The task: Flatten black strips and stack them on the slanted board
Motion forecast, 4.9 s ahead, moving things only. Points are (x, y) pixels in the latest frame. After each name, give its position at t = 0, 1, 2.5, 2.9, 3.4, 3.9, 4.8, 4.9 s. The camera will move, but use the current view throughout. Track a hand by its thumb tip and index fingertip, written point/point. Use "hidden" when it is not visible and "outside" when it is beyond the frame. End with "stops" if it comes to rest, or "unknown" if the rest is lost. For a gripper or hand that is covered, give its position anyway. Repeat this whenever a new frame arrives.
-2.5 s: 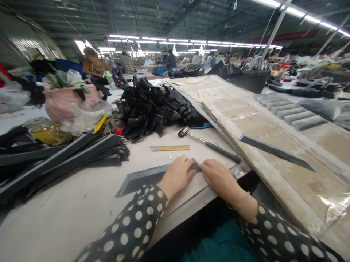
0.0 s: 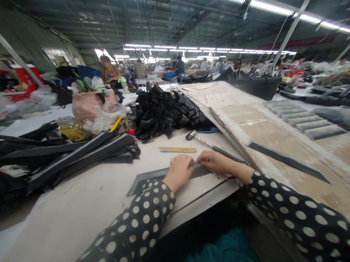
black strip with folded edges: (166, 175) (190, 173) (178, 205) (178, 204) (180, 205) (181, 206) (188, 196) (183, 192)
left hand: (194, 169)/(193, 164) (191, 172)/(195, 165) (143, 181)/(148, 173) (144, 181)/(146, 177) (138, 184)/(143, 183) (149, 182)/(154, 179) (151, 181)/(152, 173) (150, 181)/(152, 177)
right hand: (203, 163)/(198, 164) (202, 167)/(201, 171) (159, 177)/(152, 175) (157, 177)/(150, 176) (159, 179)/(154, 180) (160, 175)/(154, 170) (165, 181)/(165, 175) (164, 180)/(164, 177)

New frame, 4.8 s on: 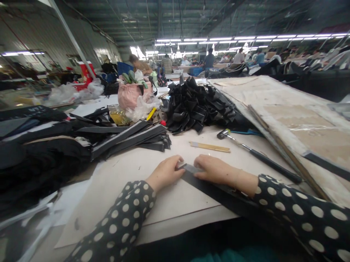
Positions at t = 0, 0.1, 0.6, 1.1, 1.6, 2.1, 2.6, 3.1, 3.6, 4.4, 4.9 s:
black strip with folded edges: (221, 195) (215, 189) (206, 182) (199, 181) (195, 179) (192, 178) (202, 178) (197, 177) (199, 175) (203, 176) (209, 175)
left hand: (183, 171)/(183, 164) (182, 171)/(182, 167) (178, 167)/(179, 169) (178, 169)/(183, 167) (180, 169)/(181, 171) (178, 174)/(180, 175) (182, 173)/(191, 170) (183, 170)/(183, 167) (186, 171)/(192, 165) (199, 170)/(204, 168) (201, 173)/(212, 169)
right hand: (196, 175)/(196, 168) (196, 173)/(195, 170) (194, 172)/(186, 166) (194, 171)/(185, 167) (191, 171)/(188, 172) (192, 172)/(190, 175) (210, 173)/(201, 172) (205, 176)/(201, 177) (207, 170)/(197, 160) (209, 173)/(203, 173) (226, 172)/(215, 171)

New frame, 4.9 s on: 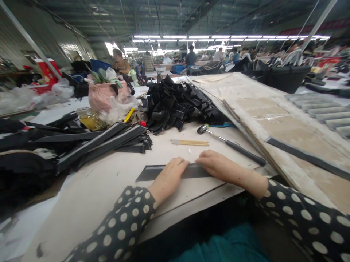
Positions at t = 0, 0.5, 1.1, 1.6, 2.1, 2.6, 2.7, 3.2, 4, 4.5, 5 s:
black strip with folded edges: (189, 171) (164, 171) (177, 172) (176, 170) (186, 167) (170, 172) (173, 170) (178, 168) (180, 169) (183, 171) (125, 144)
left hand: (181, 170)/(191, 164) (188, 173)/(190, 174) (153, 173)/(151, 170) (145, 174)/(147, 168) (146, 182)/(148, 173) (146, 181)/(149, 173) (146, 181)/(150, 173) (149, 177)/(154, 163) (164, 178)/(165, 174) (171, 177)/(174, 165) (116, 149)/(124, 142)
right hand: (203, 166)/(195, 166) (200, 171)/(200, 175) (199, 161)/(197, 160) (190, 149)/(191, 152) (156, 173)/(157, 174) (175, 165)/(177, 167) (188, 161)/(190, 164) (199, 150)/(199, 152) (195, 166)/(195, 161) (199, 167)/(198, 163) (223, 165)/(218, 152)

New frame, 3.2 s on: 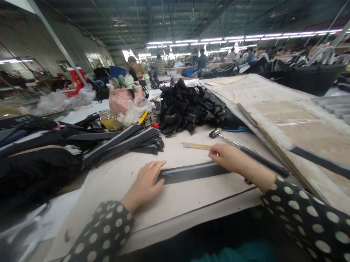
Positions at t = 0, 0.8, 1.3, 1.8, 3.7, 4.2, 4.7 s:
black strip with folded edges: (191, 172) (193, 172) (196, 175) (142, 144) hidden hidden hidden
left hand: (163, 178)/(167, 164) (178, 180)/(178, 176) (184, 180)/(187, 168) (134, 148)/(141, 142) unknown
right hand: (213, 154)/(213, 157) (209, 170)/(208, 165) (213, 172)/(211, 167) (240, 172)/(234, 158) outside unknown

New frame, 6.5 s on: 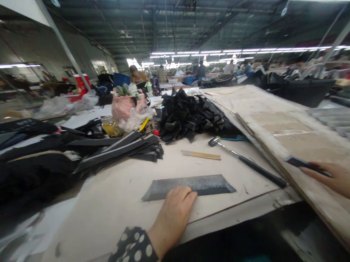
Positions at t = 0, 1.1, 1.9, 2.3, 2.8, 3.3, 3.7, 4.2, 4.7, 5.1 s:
narrow black strip: (312, 167) (241, 240) (190, 190) (189, 191) (186, 191) (184, 191) (186, 190) (204, 191) (192, 193) (193, 194)
left hand: (190, 202)/(197, 197) (217, 250)/(225, 224) (151, 192)/(156, 176) (152, 193)/(155, 178) (151, 192)/(156, 176) (151, 191)/(157, 177) (152, 195)/(158, 192) (146, 196)/(154, 192) (138, 192)/(143, 192) (145, 210)/(148, 195)
right hand: (300, 170)/(302, 169) (256, 246)/(230, 200) (220, 181)/(230, 184) (215, 183)/(226, 187) (214, 182)/(223, 185) (215, 183)/(222, 185) (222, 188)/(216, 186) (176, 200)/(170, 202) (157, 200)/(157, 204) (154, 205)/(153, 202)

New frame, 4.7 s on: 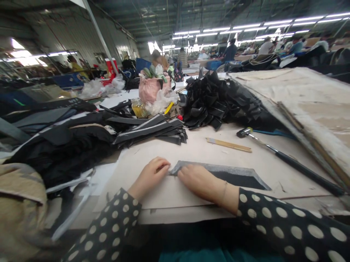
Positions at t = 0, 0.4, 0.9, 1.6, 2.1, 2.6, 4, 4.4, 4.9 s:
wide grey-black strip: (219, 168) (221, 168) (223, 168) (225, 168) (243, 170) (242, 169) (229, 170) stops
narrow black strip: (224, 178) (225, 179) (226, 178) (228, 178) (190, 175) (190, 174) (187, 173) (192, 175) (193, 175)
left hand: (168, 167)/(171, 168) (173, 184)/(175, 172) (171, 176)/(175, 171) (173, 180)/(176, 177) (174, 180)/(178, 179) (172, 180)/(176, 179) (180, 163)/(181, 160) (179, 163)/(183, 163) (179, 162)/(183, 164)
right hand: (186, 177)/(185, 181) (182, 181)/(181, 179) (183, 180)/(182, 180) (184, 181)/(182, 178) (184, 165)/(179, 166) (185, 169)/(185, 171) (187, 167)/(187, 158) (190, 166)/(188, 164) (193, 165)/(185, 163)

